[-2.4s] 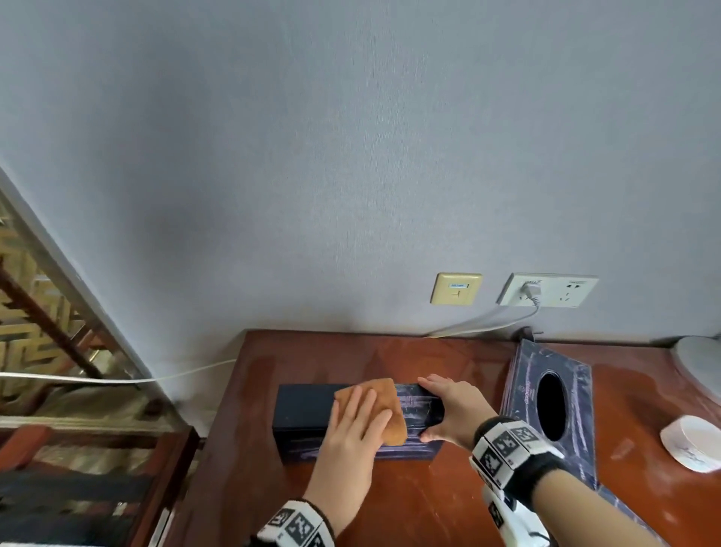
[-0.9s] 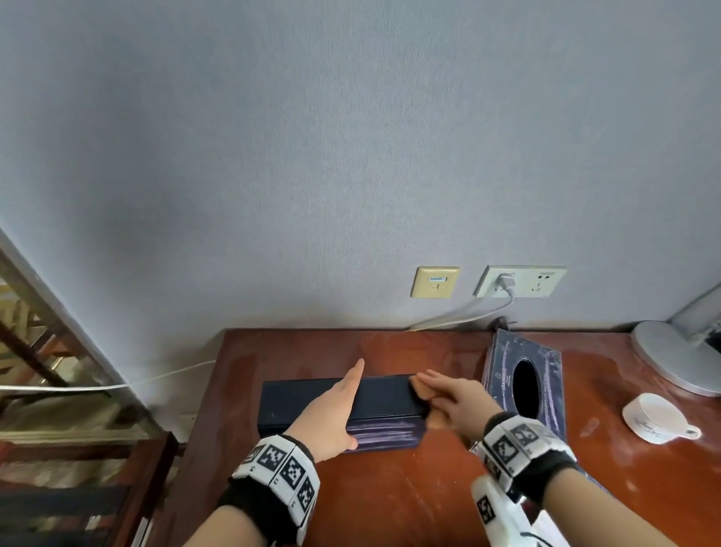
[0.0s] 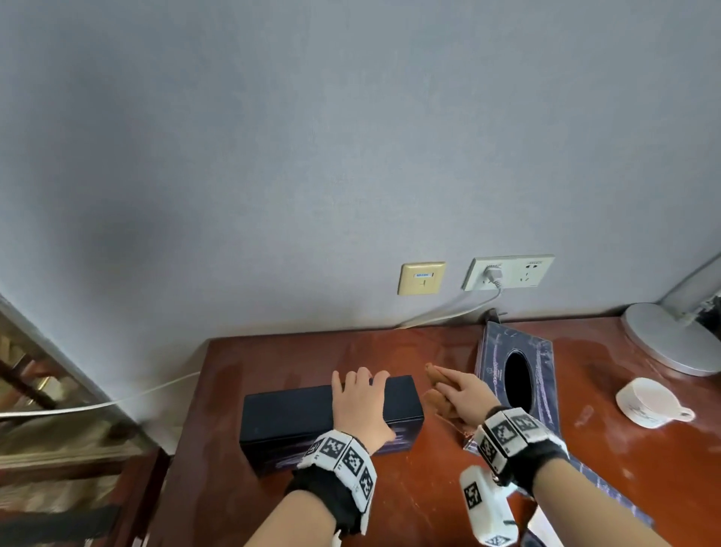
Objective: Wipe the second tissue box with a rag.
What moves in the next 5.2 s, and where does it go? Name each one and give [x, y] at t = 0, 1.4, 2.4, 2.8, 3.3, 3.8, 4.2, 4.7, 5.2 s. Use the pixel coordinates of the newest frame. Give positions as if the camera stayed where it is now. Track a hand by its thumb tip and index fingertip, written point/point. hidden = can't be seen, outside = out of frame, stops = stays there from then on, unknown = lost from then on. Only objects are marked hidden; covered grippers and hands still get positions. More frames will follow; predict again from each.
orange rag: [442, 404] [392, 366] [387, 380] [345, 347] [469, 337] [464, 381] [456, 424] [447, 425] [425, 412]
dark blue tissue box: [331, 423] [361, 406] [360, 414] [363, 414] [372, 404] [356, 410] [336, 402] [354, 437] [348, 436]
left hand: [392, 424]/[385, 368] [355, 401]/[342, 337] [357, 398]/[317, 302] [355, 401]/[312, 303] [386, 407]/[370, 320] [380, 393]/[373, 313] [312, 387]/[295, 322] [289, 400]/[283, 393] [278, 406]/[284, 409]
right hand: [436, 385]/[428, 368] [381, 402]/[368, 338] [377, 390]/[340, 371] [332, 373]/[299, 346] [464, 338]/[440, 317] [460, 372]/[437, 351] [443, 404]/[428, 388] [433, 398]/[420, 386] [412, 392]/[399, 378]

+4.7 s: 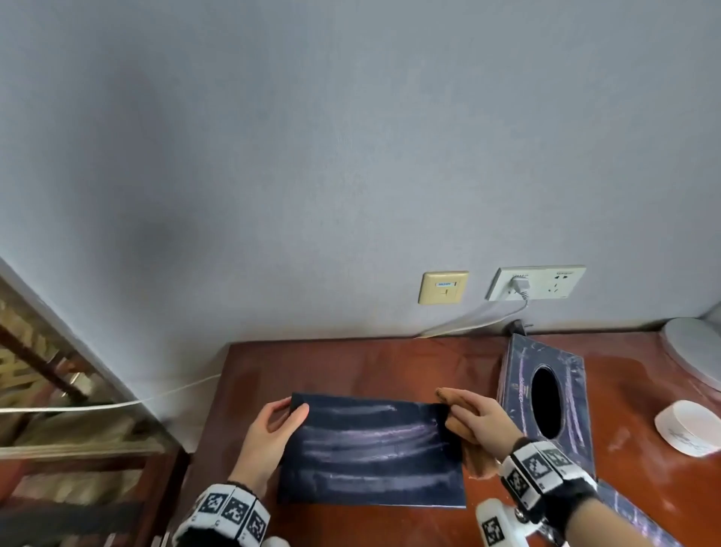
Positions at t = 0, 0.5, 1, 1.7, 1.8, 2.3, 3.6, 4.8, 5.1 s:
orange rag: [471, 442] [447, 428] [303, 428] [325, 437] [332, 464] [325, 427] [382, 473] [452, 455] [445, 437]
left hand: [308, 409]/[302, 401] [296, 414]/[302, 417] [244, 440]/[238, 412] [342, 462]/[333, 436] [349, 501]/[348, 453] [329, 454]/[323, 429] [364, 491]/[345, 412] [336, 485]/[340, 421] [329, 486]/[336, 424]
right hand: [456, 413]/[442, 399] [434, 406]/[420, 390] [288, 451]/[281, 406] [422, 489]/[404, 391] [422, 491]/[403, 391] [419, 487]/[407, 386] [364, 448]/[369, 405] [446, 422]/[433, 381] [419, 459]/[396, 421]

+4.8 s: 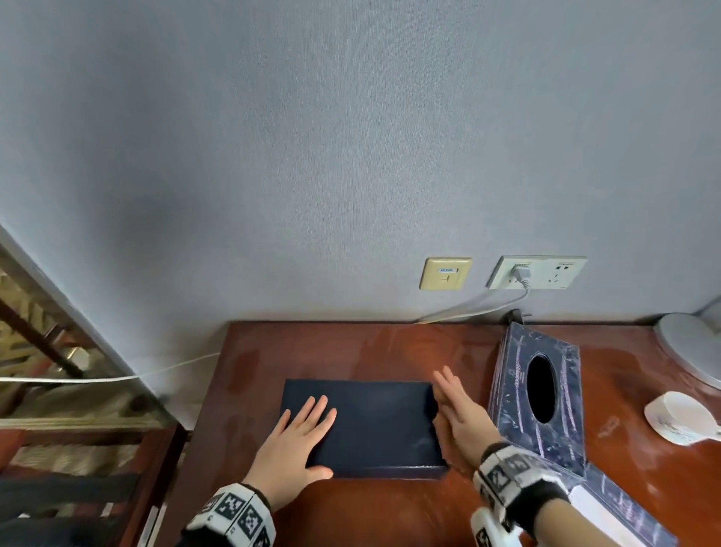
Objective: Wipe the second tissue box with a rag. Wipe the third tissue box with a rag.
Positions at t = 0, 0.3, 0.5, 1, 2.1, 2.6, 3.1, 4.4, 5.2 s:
orange rag: [447, 434] [441, 417] [479, 453] [449, 437] [439, 392] [416, 377] [417, 378] [567, 367] [570, 352]
dark blue tissue box: [363, 427] [358, 428] [363, 428] [353, 410] [354, 392] [353, 379] [354, 373] [351, 445] [351, 445]
dark blue tissue box: [537, 397] [537, 397] [537, 397] [537, 397] [537, 397] [537, 397] [537, 397] [537, 397] [524, 379]
left hand: [334, 459]/[339, 399] [327, 460]/[335, 401] [309, 465]/[294, 399] [293, 423]/[269, 380] [306, 371]/[273, 348] [305, 378]/[286, 350] [305, 381]/[293, 352] [492, 404]/[458, 359] [577, 418]/[524, 345]
right hand: [443, 403]/[431, 364] [415, 437]/[393, 401] [469, 438]/[457, 398] [424, 418]/[428, 381] [416, 367]/[432, 337] [411, 356]/[422, 323] [393, 384]/[417, 336] [571, 390]/[551, 348] [579, 369]/[551, 334]

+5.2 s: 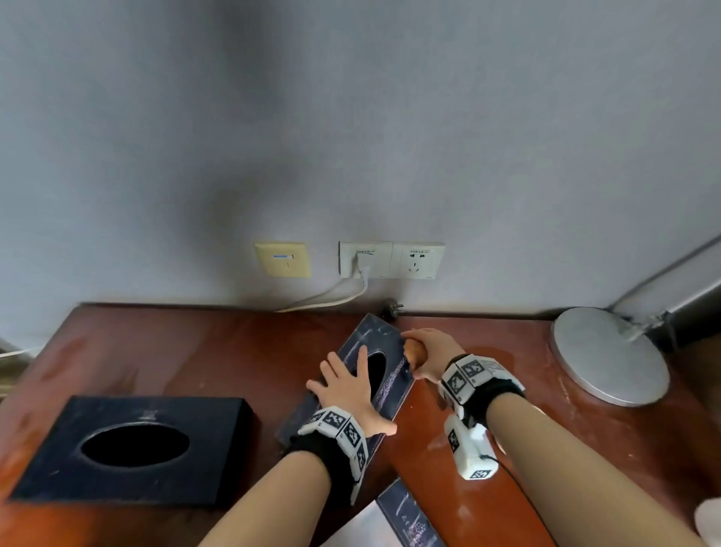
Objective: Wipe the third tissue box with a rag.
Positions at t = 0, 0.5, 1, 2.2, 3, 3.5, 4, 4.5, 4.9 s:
orange rag: [415, 353] [426, 357] [299, 370] [320, 376] [324, 381] [356, 421] [412, 382] [444, 400] [329, 420]
dark blue tissue box: [358, 381] [367, 410] [362, 409] [363, 410] [366, 411] [356, 407] [366, 410] stops
left hand: [394, 430]/[362, 344] [362, 449]/[384, 356] [246, 371]/[262, 327] [289, 390]/[320, 350] [315, 403]/[320, 360] [377, 408]/[329, 330] [297, 455]/[310, 360] [301, 453]/[307, 363] [302, 451]/[308, 364]
right hand: [416, 374]/[402, 331] [417, 374]/[417, 311] [301, 392]/[297, 336] [402, 461]/[397, 356] [406, 460]/[399, 356] [340, 382]/[336, 354] [410, 396]/[402, 355] [446, 429]/[443, 374] [361, 454]/[333, 404]

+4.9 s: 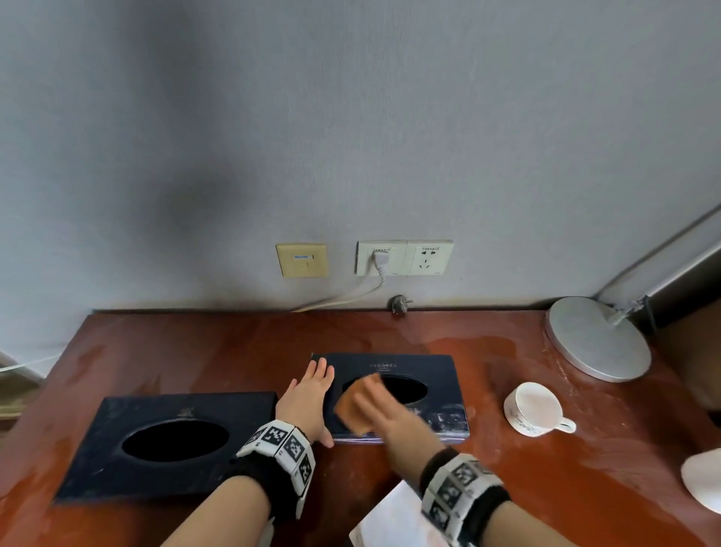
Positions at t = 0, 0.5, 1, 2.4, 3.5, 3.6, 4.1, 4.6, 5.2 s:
orange rag: [358, 406] [440, 414] [446, 407] [434, 359] [396, 373] [387, 362] [369, 356] [332, 372] [412, 340]
dark blue tissue box: [391, 396] [388, 397] [387, 394] [367, 368] [377, 370] stops
left hand: [335, 437]/[332, 356] [334, 437]/[331, 359] [337, 432]/[332, 364] [305, 340]/[307, 322] [309, 341]/[314, 326] [310, 342]/[315, 326] [308, 338]/[315, 325] [291, 307]/[310, 323] [326, 339]/[309, 316]
right hand: [391, 436]/[361, 391] [475, 463]/[430, 400] [456, 435]/[442, 391] [423, 364]/[425, 315] [407, 384]/[381, 350] [389, 392]/[380, 332] [370, 383]/[362, 328] [350, 373]/[316, 352] [408, 360]/[396, 312]

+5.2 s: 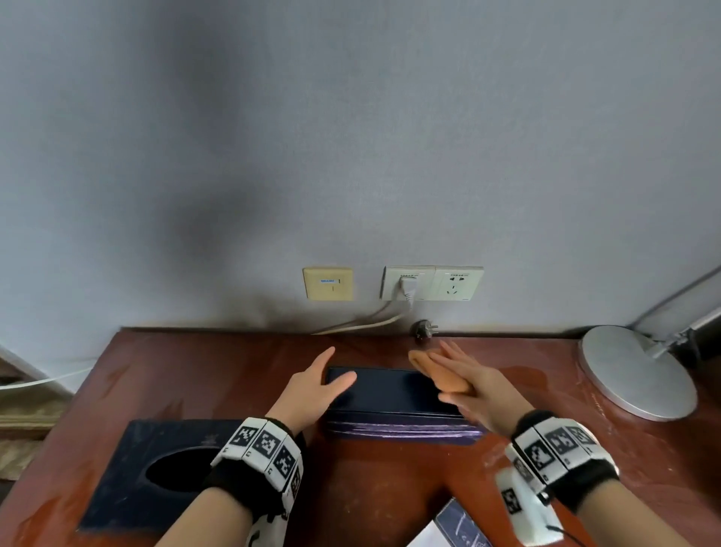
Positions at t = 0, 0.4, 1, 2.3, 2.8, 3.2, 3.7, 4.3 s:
orange rag: [442, 372] [475, 385] [540, 333] [364, 347] [516, 338] [496, 385] [473, 403] [341, 420]
dark blue tissue box: [403, 401] [407, 404] [434, 384] [394, 397] [401, 396] [400, 395] [395, 408] [393, 418]
left hand: [352, 369]/[334, 342] [400, 432]/[398, 356] [438, 393]/[426, 329] [378, 404]/[362, 341] [433, 396]/[412, 298] [435, 386]/[427, 309] [330, 434]/[338, 372] [315, 449]/[317, 378]
right hand: [437, 394]/[425, 343] [470, 411]/[464, 363] [530, 332]/[523, 336] [359, 370]/[344, 327] [517, 323]/[501, 324] [496, 367]/[485, 387] [465, 377]/[457, 362] [353, 439]/[339, 402]

